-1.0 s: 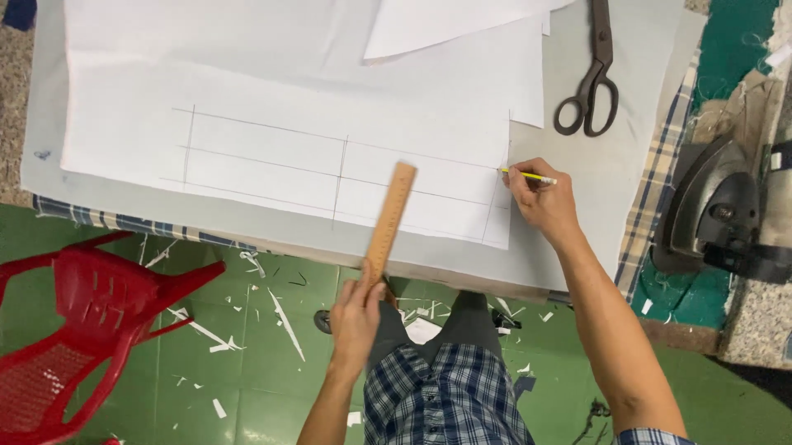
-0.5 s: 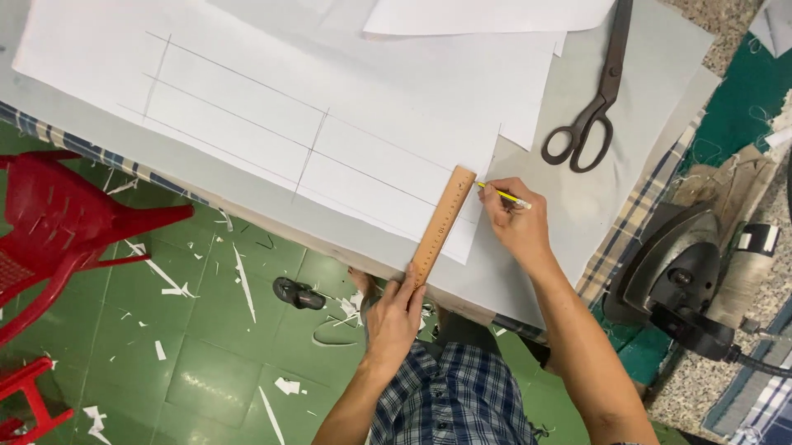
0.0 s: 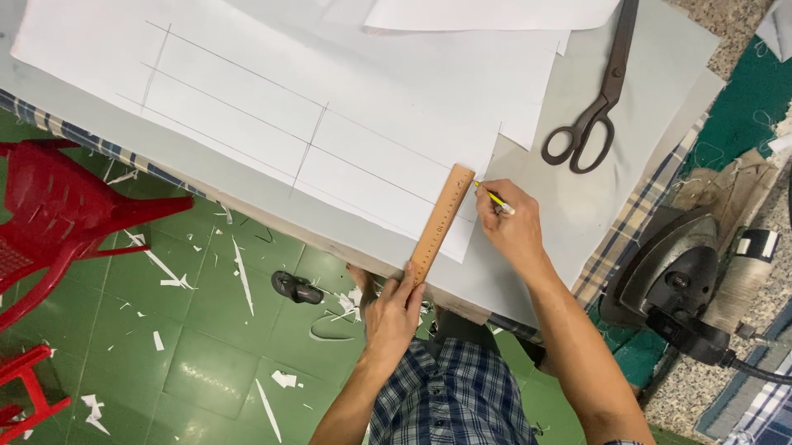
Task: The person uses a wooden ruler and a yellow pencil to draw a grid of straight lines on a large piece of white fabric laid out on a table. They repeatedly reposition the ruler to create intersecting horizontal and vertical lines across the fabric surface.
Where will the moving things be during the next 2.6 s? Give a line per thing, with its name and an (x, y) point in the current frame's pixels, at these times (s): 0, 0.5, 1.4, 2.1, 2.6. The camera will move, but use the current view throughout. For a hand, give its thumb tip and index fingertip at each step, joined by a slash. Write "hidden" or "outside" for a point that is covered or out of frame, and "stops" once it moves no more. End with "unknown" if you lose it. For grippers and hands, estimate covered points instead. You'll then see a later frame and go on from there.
wooden ruler: (439, 224) (440, 226) (391, 231) (391, 230) (421, 253)
yellow pencil: (495, 198) (487, 203) (495, 223) (494, 221) (486, 221)
left hand: (423, 289)/(415, 264) (424, 288)/(416, 264) (384, 293)/(373, 270) (383, 294)/(373, 271) (402, 316)/(393, 290)
right hand: (479, 193)/(480, 192) (477, 199)/(475, 195) (475, 218)/(473, 217) (473, 218)/(473, 217) (472, 219)/(467, 221)

